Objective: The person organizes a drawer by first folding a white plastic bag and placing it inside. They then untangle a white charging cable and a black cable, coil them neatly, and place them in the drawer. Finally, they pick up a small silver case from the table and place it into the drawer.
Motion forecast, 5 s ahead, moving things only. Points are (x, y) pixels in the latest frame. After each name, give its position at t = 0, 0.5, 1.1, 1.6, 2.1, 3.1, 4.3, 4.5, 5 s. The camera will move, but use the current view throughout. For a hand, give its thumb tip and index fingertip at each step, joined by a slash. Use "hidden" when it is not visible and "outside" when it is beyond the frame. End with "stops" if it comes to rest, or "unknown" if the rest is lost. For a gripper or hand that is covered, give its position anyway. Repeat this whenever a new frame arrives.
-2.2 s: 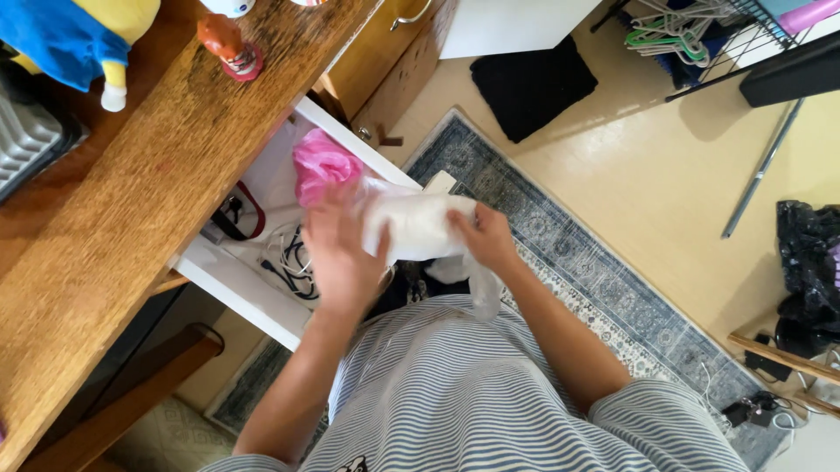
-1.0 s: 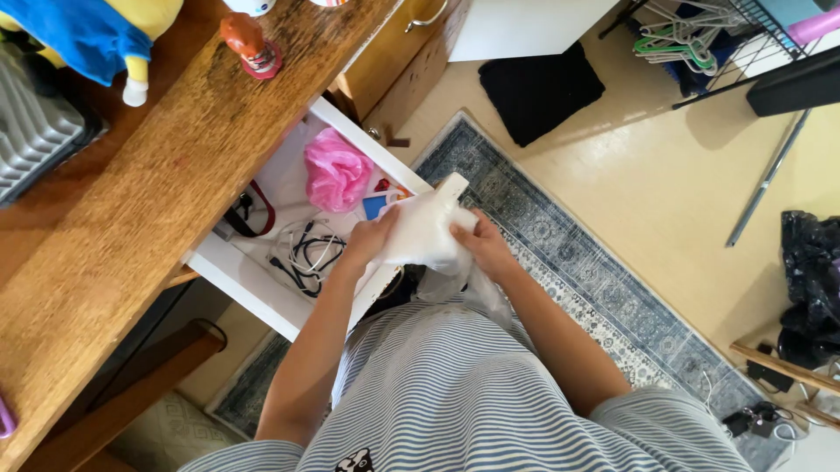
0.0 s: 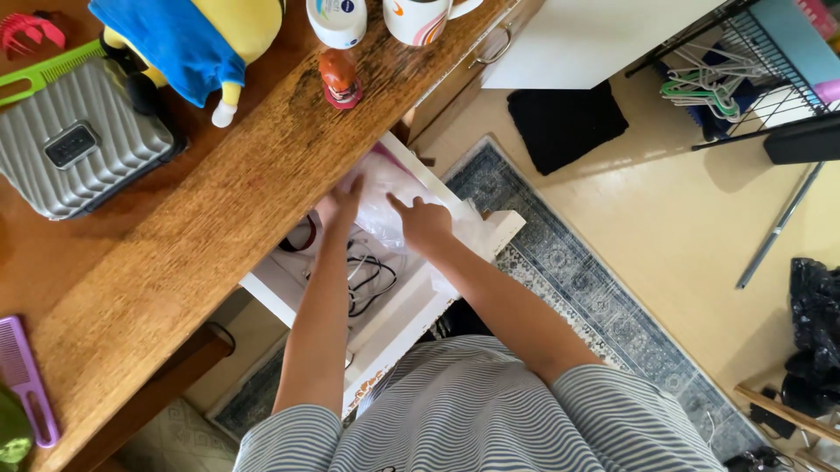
white plastic bag: (381, 194) (374, 185) (379, 187) (391, 211) stops
translucent white plastic bag: (466, 236) (449, 252) (474, 253) (497, 257) (511, 275) (540, 241) (481, 254) (484, 252) (482, 268)
left hand: (365, 178)/(343, 168) (400, 218)/(386, 185) (406, 217)/(394, 197) (453, 249)/(459, 237) (488, 254)/(493, 239) (488, 246)/(484, 237) (463, 296)/(449, 279) (466, 299)/(461, 289) (462, 294)/(455, 291)
right hand: (419, 228)/(391, 193) (412, 220)/(398, 199) (460, 216)/(444, 192) (522, 243)/(520, 216) (521, 265)/(517, 236) (597, 229)/(594, 213) (509, 246)/(507, 240) stops

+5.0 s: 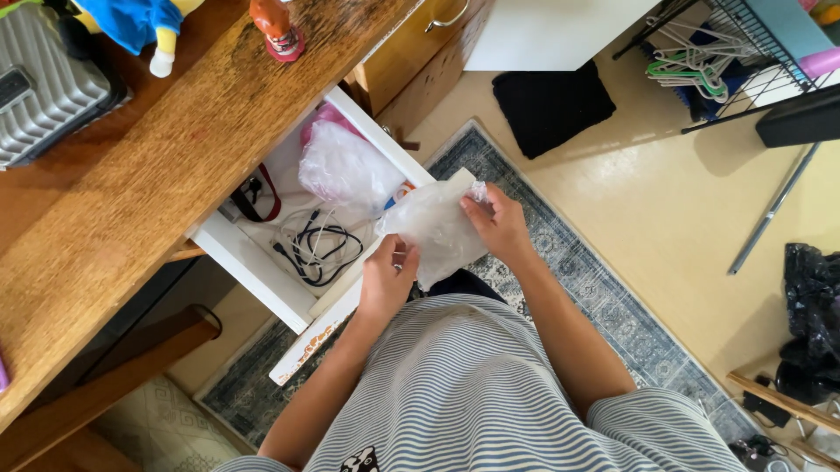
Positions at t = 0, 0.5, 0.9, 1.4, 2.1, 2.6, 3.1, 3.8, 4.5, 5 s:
translucent white plastic bag: (437, 226) (411, 230) (425, 214) (427, 227) (426, 202) (432, 212) (438, 215) (435, 211) (434, 219) (471, 236)
left hand: (416, 250)/(410, 249) (392, 253)/(380, 251) (430, 236)/(418, 205) (410, 223)/(398, 234) (407, 210)/(404, 211) (414, 205)/(397, 215) (409, 203)/(404, 213) (406, 214)/(408, 202) (387, 192)/(401, 186) (431, 228)/(433, 188)
right hand: (464, 205)/(465, 196) (424, 200)/(438, 183) (425, 199)/(447, 172) (457, 193)/(485, 178) (482, 190)/(470, 184) (458, 217)/(475, 185) (479, 212)/(480, 205) (458, 220)/(453, 203) (469, 230)/(459, 224) (491, 215)/(487, 192)

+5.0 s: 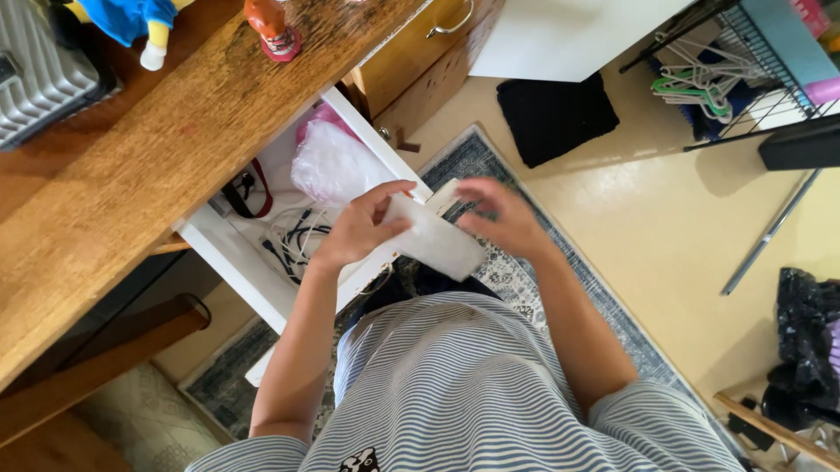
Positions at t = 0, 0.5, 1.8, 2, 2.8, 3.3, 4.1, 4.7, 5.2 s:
translucent white plastic bag: (434, 237) (451, 210) (306, 155) (314, 156) (303, 139) stops
black cable: (294, 245) (294, 245) (294, 245) (294, 245) (305, 226) (309, 232) (287, 244) (265, 245) (252, 231)
white charging cable: (294, 233) (294, 233) (294, 233) (294, 233) (291, 218) (305, 224) (289, 216) (267, 234) (250, 217)
left hand: (404, 226)/(409, 186) (438, 223)/(427, 194) (347, 174)/(342, 169) (349, 178)/(333, 155) (346, 239)/(324, 219) (336, 262)/(339, 233) (300, 257)/(298, 269) (297, 248)/(292, 267) (278, 249)/(263, 255)
right hand: (467, 216)/(464, 193) (457, 197)/(458, 185) (349, 167)/(343, 150) (357, 177)/(345, 158) (334, 198)/(339, 188) (347, 190)/(335, 168) (380, 192)/(384, 193) (383, 216)/(371, 204) (377, 200)/(375, 197)

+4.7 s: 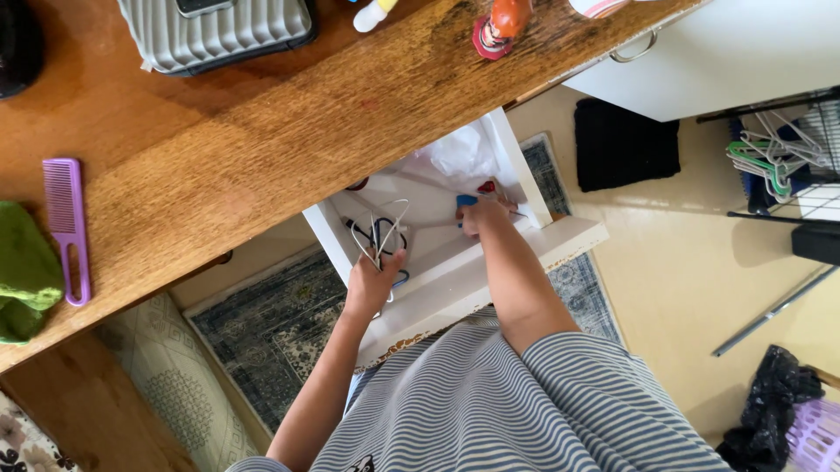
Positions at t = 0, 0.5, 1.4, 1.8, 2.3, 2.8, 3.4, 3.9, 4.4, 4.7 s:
pale pink plastic hanger: (433, 205) (444, 215) (625, 215) (723, 158) (761, 182) (770, 153) (786, 91) outside outside outside
black cable: (381, 245) (382, 233) (371, 222) (355, 49) stops
white charging cable: (383, 233) (382, 217) (371, 212) (360, 43) stops
left hand: (404, 254)/(386, 267) (393, 254)/(373, 253) (423, 246)/(403, 228) (580, 201)/(571, 180) (708, 251)/(689, 250) (676, 198)/(674, 207) (660, 182)/(656, 184) (639, 181)/(638, 180) (649, 169)/(646, 167) (655, 179)/(654, 177)
right hand: (472, 234)/(459, 216) (488, 226)/(482, 219) (692, 252)/(692, 241) (744, 232)/(731, 229) (710, 227)/(701, 229) (708, 215)/(698, 215) (688, 153)/(685, 151) (719, 77)/(723, 65) (676, 162)/(669, 156) (689, 173)/(674, 168)

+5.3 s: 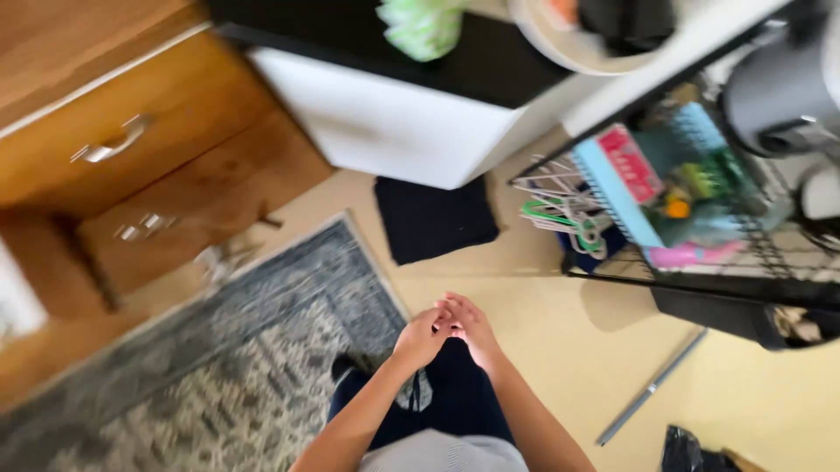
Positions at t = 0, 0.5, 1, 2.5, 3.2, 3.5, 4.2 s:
black cable: (28, 207) (28, 207) (28, 207) (141, 359) (148, 354) (118, 369) (151, 351)
white charging cable: (25, 201) (25, 201) (25, 201) (151, 348) (160, 341) (110, 357) (125, 350)
left hand: (446, 323)/(444, 317) (317, 357)/(321, 339) (127, 432)/(135, 400) (102, 446)/(112, 437) (143, 407)/(146, 376) (43, 433)/(50, 425) outside
right hand: (452, 301)/(445, 293) (323, 348)/(320, 329) (141, 419)/(144, 383) (99, 429)/(113, 406) (87, 431)/(105, 404) (62, 445)/(53, 407) (9, 411)/(18, 408)

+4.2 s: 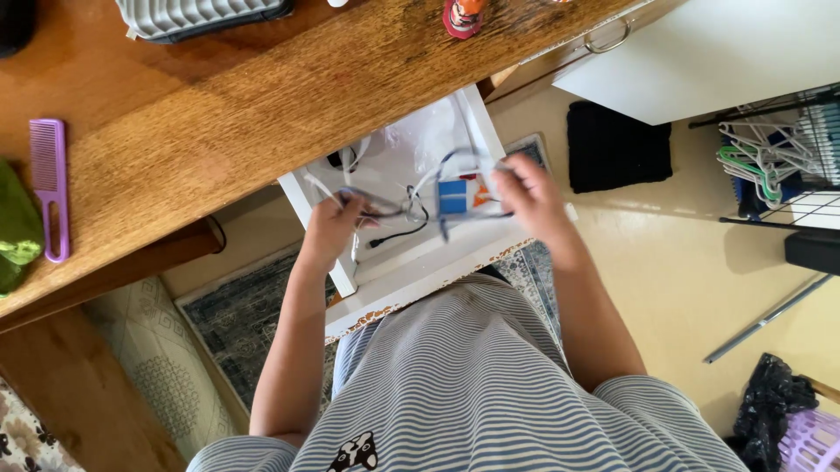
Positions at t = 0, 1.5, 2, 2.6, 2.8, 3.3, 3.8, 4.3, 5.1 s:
black cable: (427, 199) (447, 201) (433, 172) (432, 177) (432, 185) (417, 213) (450, 209) (481, 233) (458, 217)
white charging cable: (407, 194) (399, 185) (410, 164) (418, 182) (387, 194) (389, 160) (416, 196) (426, 168) (416, 159)
left hand: (362, 200)/(371, 204) (394, 164)/(405, 176) (377, 145)/(394, 155) (394, 158)/(414, 171) (375, 164)/(392, 167) (402, 171)/(437, 186) (386, 205)/(386, 177) (428, 224)/(426, 224) (370, 186)/(360, 185)
right hand: (494, 180)/(491, 182) (503, 157)/(515, 144) (447, 221)/(432, 211) (414, 227)/(414, 218) (450, 210)/(450, 205) (435, 205)/(440, 161) (482, 185)/(493, 190) (533, 166)/(531, 174) (529, 172)/(511, 167)

